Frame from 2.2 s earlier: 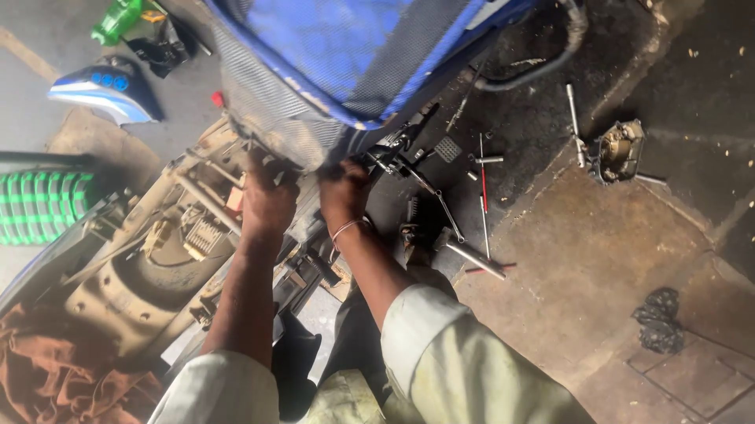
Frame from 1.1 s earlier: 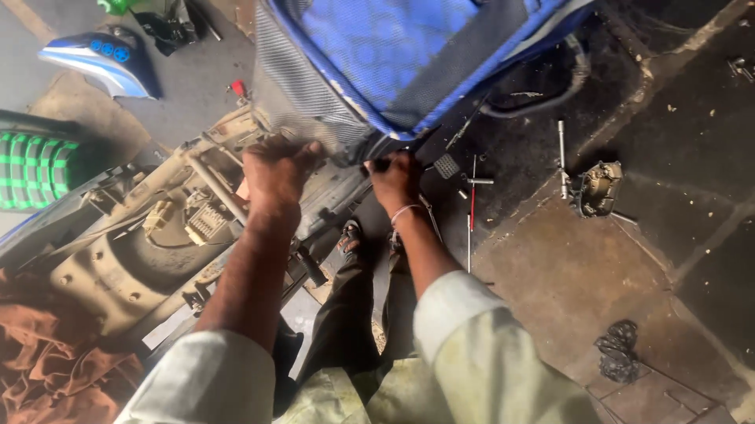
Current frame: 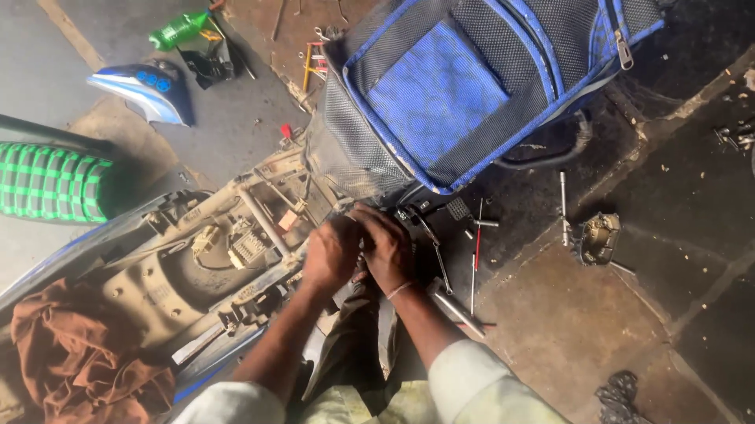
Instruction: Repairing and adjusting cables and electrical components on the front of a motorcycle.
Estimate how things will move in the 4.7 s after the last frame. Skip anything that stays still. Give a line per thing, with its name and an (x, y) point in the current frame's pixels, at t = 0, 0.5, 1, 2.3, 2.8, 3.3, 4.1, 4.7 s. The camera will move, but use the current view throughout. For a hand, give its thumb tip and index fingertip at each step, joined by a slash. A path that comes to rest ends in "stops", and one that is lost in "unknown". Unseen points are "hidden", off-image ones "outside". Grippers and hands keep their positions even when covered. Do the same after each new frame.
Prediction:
left hand: (354, 234)/(353, 234) (331, 193)/(330, 192) (352, 206)/(350, 199) (351, 247)/(351, 226) (356, 234)/(355, 231) (359, 195)/(363, 197) (349, 205)/(352, 193) (360, 205)/(367, 199)
right hand: (363, 229)/(354, 208) (368, 216)/(366, 211) (369, 213)/(368, 207) (354, 218)/(355, 214) (356, 210)/(353, 222) (352, 237)/(353, 228) (367, 216)/(370, 214) (353, 218)/(353, 213)

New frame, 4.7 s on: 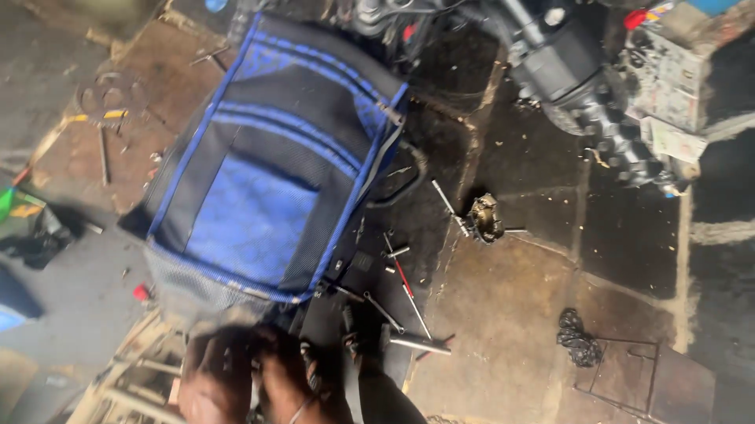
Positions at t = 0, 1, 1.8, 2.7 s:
left hand: (239, 342)/(245, 332) (252, 332)/(250, 326) (256, 331)/(253, 335) (342, 316)/(341, 299)
right hand: (252, 343)/(249, 337) (259, 340)/(267, 342) (264, 361)/(261, 346) (588, 117)/(610, 77)

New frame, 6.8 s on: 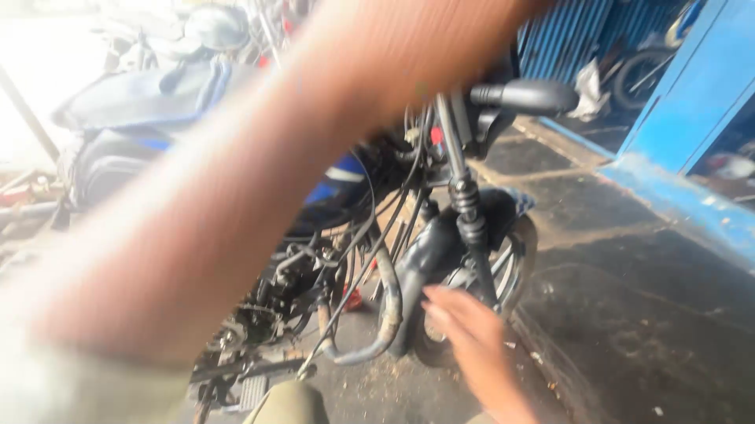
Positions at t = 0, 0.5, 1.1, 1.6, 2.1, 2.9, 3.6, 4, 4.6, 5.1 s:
black tank cover strap: (366, 188) (366, 188) (366, 188) (337, 163) (313, 164) (341, 178) (341, 185) (328, 193) (321, 175) (321, 176)
right hand: (444, 315)/(439, 303) (360, 256)/(357, 252) (359, 255)/(365, 264) (350, 230)/(346, 221) (331, 198)/(334, 187) (335, 232)/(305, 233) (302, 241)/(300, 239) (297, 236)/(300, 227) (326, 192)/(325, 202) (296, 193)/(294, 206)

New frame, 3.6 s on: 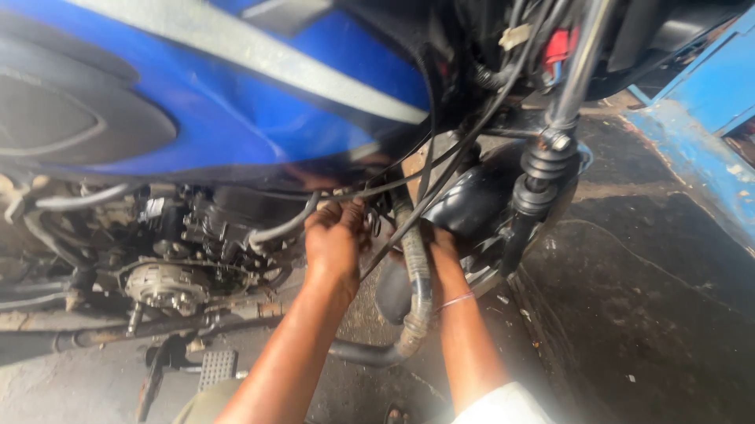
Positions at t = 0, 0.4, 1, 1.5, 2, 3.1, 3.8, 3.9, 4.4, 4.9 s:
black tank cover strap: (427, 165) (414, 174) (412, 154) (419, 155) (418, 158) (429, 168) (411, 171) (409, 166) (419, 152) (420, 150)
left hand: (375, 205)/(374, 214) (361, 201)/(360, 198) (403, 186)/(400, 185) (429, 188)/(431, 194) (407, 190)/(408, 185) (418, 194)/(420, 192) (417, 187)/(416, 186) (413, 181)/(411, 177) (420, 167)/(417, 141) (413, 159)/(413, 150)
right hand: (405, 229)/(399, 226) (419, 226)/(419, 216) (448, 178)/(445, 188) (437, 180)/(431, 194) (446, 166)/(440, 178) (466, 137)/(470, 132) (464, 149)/(476, 152) (471, 158)/(481, 163) (441, 160)/(447, 157) (465, 150)/(466, 144)

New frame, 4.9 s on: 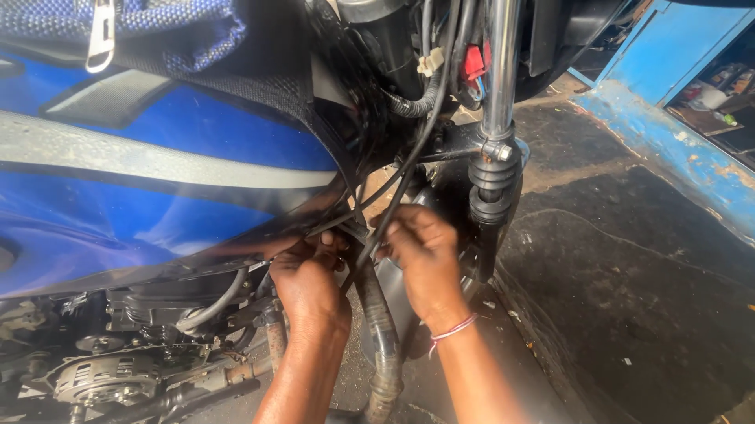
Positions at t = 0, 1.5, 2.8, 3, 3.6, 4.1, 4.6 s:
black tank cover strap: (356, 206) (325, 195) (323, 193) (321, 191) (318, 194) (311, 194) (307, 197)
right hand: (391, 219)/(391, 211) (367, 244)/(363, 238) (352, 212)/(351, 200) (350, 214)/(349, 202) (351, 238)/(348, 228) (323, 242)/(330, 216) (333, 244)/(325, 233)

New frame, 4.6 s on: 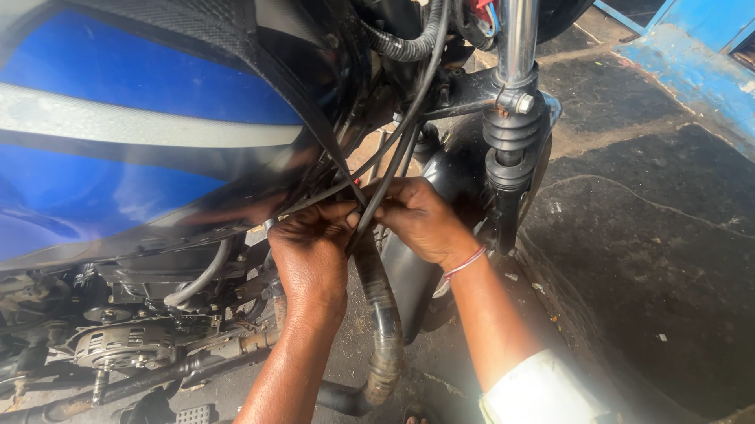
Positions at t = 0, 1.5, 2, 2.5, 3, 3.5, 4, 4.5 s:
black tank cover strap: (342, 165) (339, 168) (325, 173) (335, 168) (351, 158) (345, 163) (357, 166) (359, 156)
left hand: (356, 215)/(359, 207) (358, 204)/(361, 189) (359, 196)/(359, 195) (357, 195)/(357, 191) (364, 206)/(372, 188) (366, 210)/(369, 204) (366, 217)/(361, 192) (347, 211)/(341, 198)
right hand: (364, 218)/(357, 205) (386, 180)/(385, 173) (372, 176)/(375, 176) (382, 164)/(374, 168) (397, 169)/(398, 161) (407, 172)/(399, 186) (391, 160)/(394, 163) (390, 171)/(383, 173)

